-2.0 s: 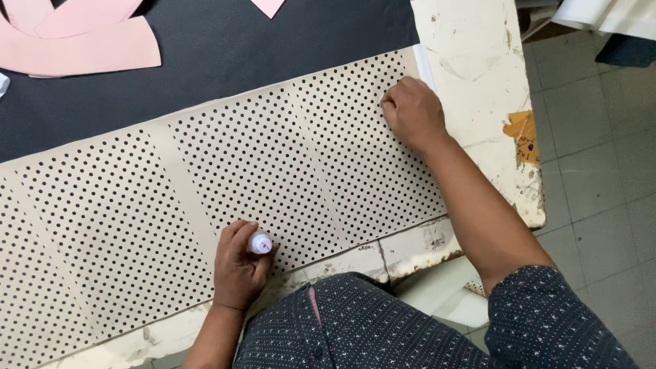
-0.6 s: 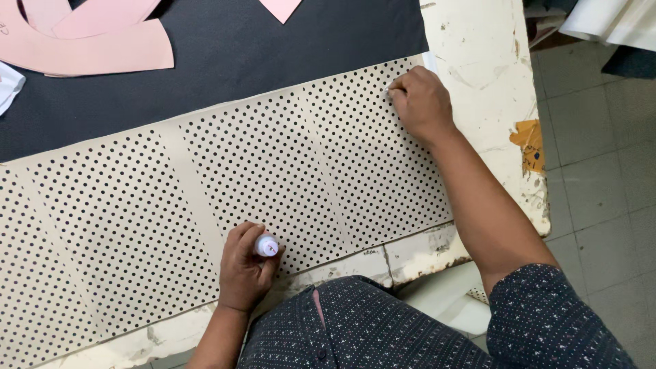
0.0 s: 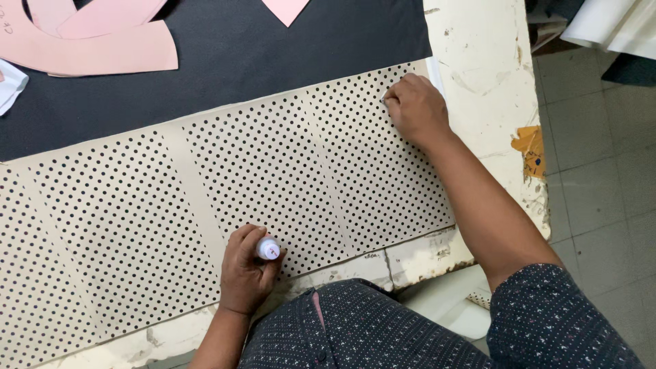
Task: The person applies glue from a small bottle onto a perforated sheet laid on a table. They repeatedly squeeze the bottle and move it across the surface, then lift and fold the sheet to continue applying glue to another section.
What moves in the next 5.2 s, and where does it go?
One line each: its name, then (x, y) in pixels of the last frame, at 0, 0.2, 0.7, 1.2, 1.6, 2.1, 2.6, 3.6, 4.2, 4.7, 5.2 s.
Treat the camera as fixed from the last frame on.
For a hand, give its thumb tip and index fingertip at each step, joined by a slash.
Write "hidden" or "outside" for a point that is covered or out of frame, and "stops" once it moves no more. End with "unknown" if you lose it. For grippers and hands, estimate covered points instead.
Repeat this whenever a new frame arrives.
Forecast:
small grey glue applicator: (387, 93) (395, 82) (391, 77) (396, 70) (418, 64) (424, 63) (341, 88) (323, 97) (320, 93) (349, 95) (475, 145)
left hand: (283, 251)/(265, 228) (282, 250)/(264, 228) (282, 251)/(264, 228) (281, 251)/(263, 228) (281, 252)/(263, 229) (281, 251)/(263, 230) (280, 253)/(262, 229) (279, 252)/(260, 230) (279, 253)/(261, 230) (279, 253)/(260, 230) (282, 261)/(264, 242)
right hand: (391, 97)/(394, 98) (397, 84)/(400, 86) (393, 78)/(395, 82) (398, 74)/(401, 75) (414, 71)/(415, 72) (422, 67)/(421, 69) (340, 91)/(341, 92) (326, 97)/(328, 98) (316, 101)/(318, 103) (357, 91)/(359, 93) (469, 140)/(468, 137)

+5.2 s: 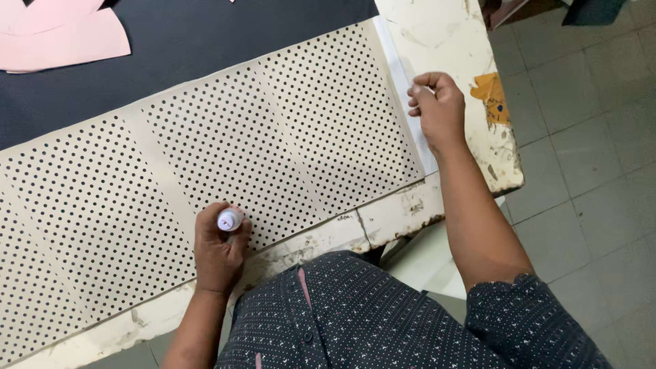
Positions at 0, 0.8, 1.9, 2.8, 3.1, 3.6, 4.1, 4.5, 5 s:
small white glue bottle with red label: (231, 219) (223, 260) outside outside outside outside outside outside outside
beige perforated sheet with white backing: (94, 213) (94, 213) (94, 213) (94, 213) (94, 213) (100, 223) (66, 244) (69, 244) (59, 252)
small grey glue applicator: (423, 90) (442, 158) (159, 335) (253, 234) (277, 266) (252, 265) (238, 221) (256, 231) (303, 195)
left hand: (247, 223)/(227, 206) (243, 262)/(219, 246) outside outside outside outside outside outside outside
right hand: (417, 86)/(416, 84) (442, 155)/(443, 148) (158, 341)/(157, 330) (247, 228)/(248, 220) (273, 248)/(272, 249) (249, 249)/(253, 254) (234, 206)/(234, 203) (251, 214)/(253, 206) (289, 179)/(290, 178)

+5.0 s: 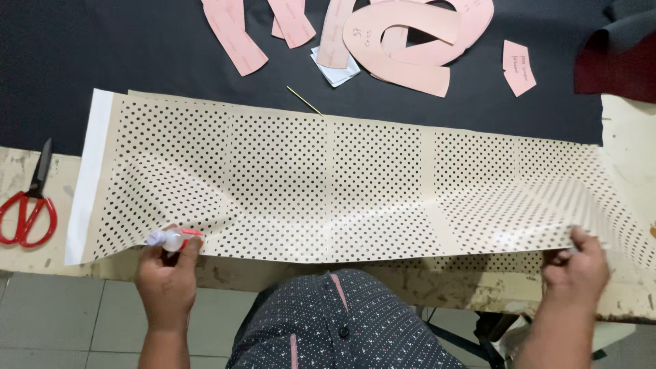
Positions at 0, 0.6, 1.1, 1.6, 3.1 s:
small white glue bottle with red label: (175, 240) (188, 145) (198, 64) (183, 208) (90, 199)
beige perforated sheet with white backing: (377, 200) outside (383, 18) (362, 45) (362, 45)
small grey glue applicator: (575, 244) (545, 162) (522, 99) (371, 204) (151, 208)
left hand: (194, 239)/(179, 230) outside (214, 72)/(201, 60) (200, 210)/(175, 190) (94, 211)/(98, 184)
right hand: (568, 228)/(564, 228) (617, 28)/(607, 34) (517, 94)/(515, 101) (374, 203)/(371, 196) (154, 210)/(156, 209)

